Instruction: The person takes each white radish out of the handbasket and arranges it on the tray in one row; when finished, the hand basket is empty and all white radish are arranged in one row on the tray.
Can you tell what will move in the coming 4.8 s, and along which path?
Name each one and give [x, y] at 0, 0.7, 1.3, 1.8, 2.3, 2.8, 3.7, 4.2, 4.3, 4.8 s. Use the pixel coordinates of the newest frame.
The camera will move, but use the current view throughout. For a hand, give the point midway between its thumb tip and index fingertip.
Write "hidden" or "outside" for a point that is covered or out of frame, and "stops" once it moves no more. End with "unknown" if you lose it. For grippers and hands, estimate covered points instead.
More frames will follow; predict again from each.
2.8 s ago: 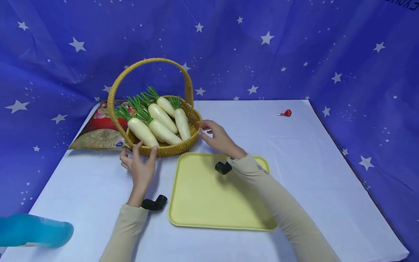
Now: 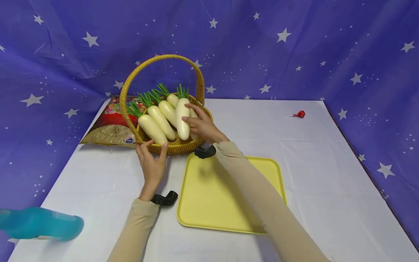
white radish with green leaves: [183, 116] [195, 176] [192, 188] [187, 190] stops
right hand: [182, 111] [193, 172] [188, 184] [186, 182] [191, 167] [191, 116] [184, 116] [184, 119] stops

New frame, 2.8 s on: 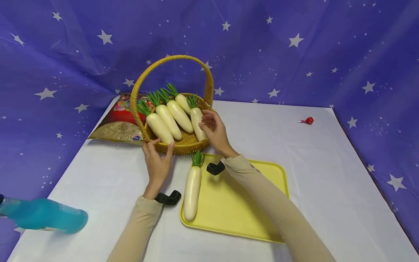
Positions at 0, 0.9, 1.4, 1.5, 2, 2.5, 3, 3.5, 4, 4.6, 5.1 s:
white radish with green leaves: [198, 122] [197, 123] [197, 123] [197, 123] [196, 124] [196, 125] [196, 125] [194, 124] [198, 121] [218, 184] [210, 191]
right hand: [200, 117] [192, 117] [192, 120] [191, 120] [191, 122] [188, 123] [189, 123] [189, 118] [198, 112] [217, 174] [208, 185]

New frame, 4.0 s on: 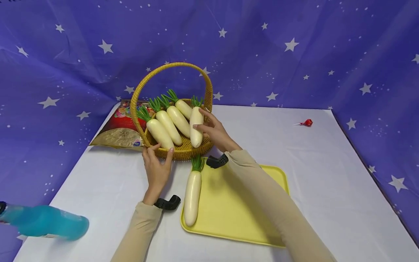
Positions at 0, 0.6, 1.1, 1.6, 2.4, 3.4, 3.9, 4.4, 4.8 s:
white radish with green leaves: [196, 125] [218, 187] [210, 195] stops
white radish with green leaves: [185, 110] [185, 110] [185, 110] [185, 110] [185, 110] [187, 113] [188, 115] [187, 118] [187, 120]
right hand: [196, 117] [216, 177] [207, 188] [209, 191] [209, 147] [191, 112] [185, 121] stops

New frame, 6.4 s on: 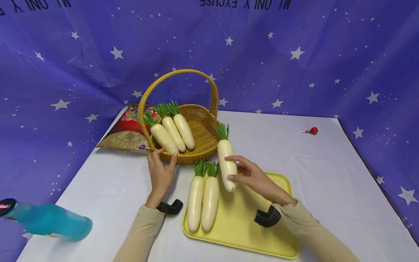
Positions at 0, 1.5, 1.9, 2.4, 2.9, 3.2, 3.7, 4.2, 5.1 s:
white radish with green leaves: [227, 163] [226, 204] stops
right hand: [224, 168] [231, 183] [215, 155] [196, 121] [189, 122] [184, 123] [181, 123] [180, 127] [190, 122]

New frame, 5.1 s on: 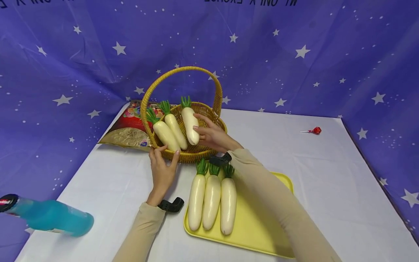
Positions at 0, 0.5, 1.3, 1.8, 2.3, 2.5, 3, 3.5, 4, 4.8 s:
white radish with green leaves: [191, 124] [234, 148] [250, 206] [249, 209] [251, 211] [251, 212] [250, 222] stops
right hand: [193, 121] [234, 150] [247, 207] [244, 209] [244, 216] [245, 216] [245, 204] [221, 180] [191, 133] [185, 123]

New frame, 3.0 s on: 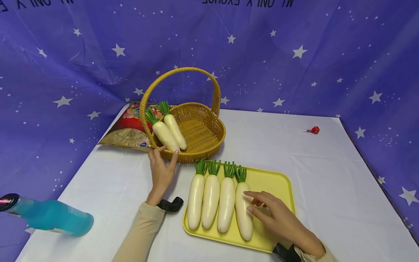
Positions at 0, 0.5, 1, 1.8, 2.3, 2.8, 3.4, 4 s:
right hand: [244, 202] [219, 179] [190, 133] [184, 123] [179, 125] [178, 126] stops

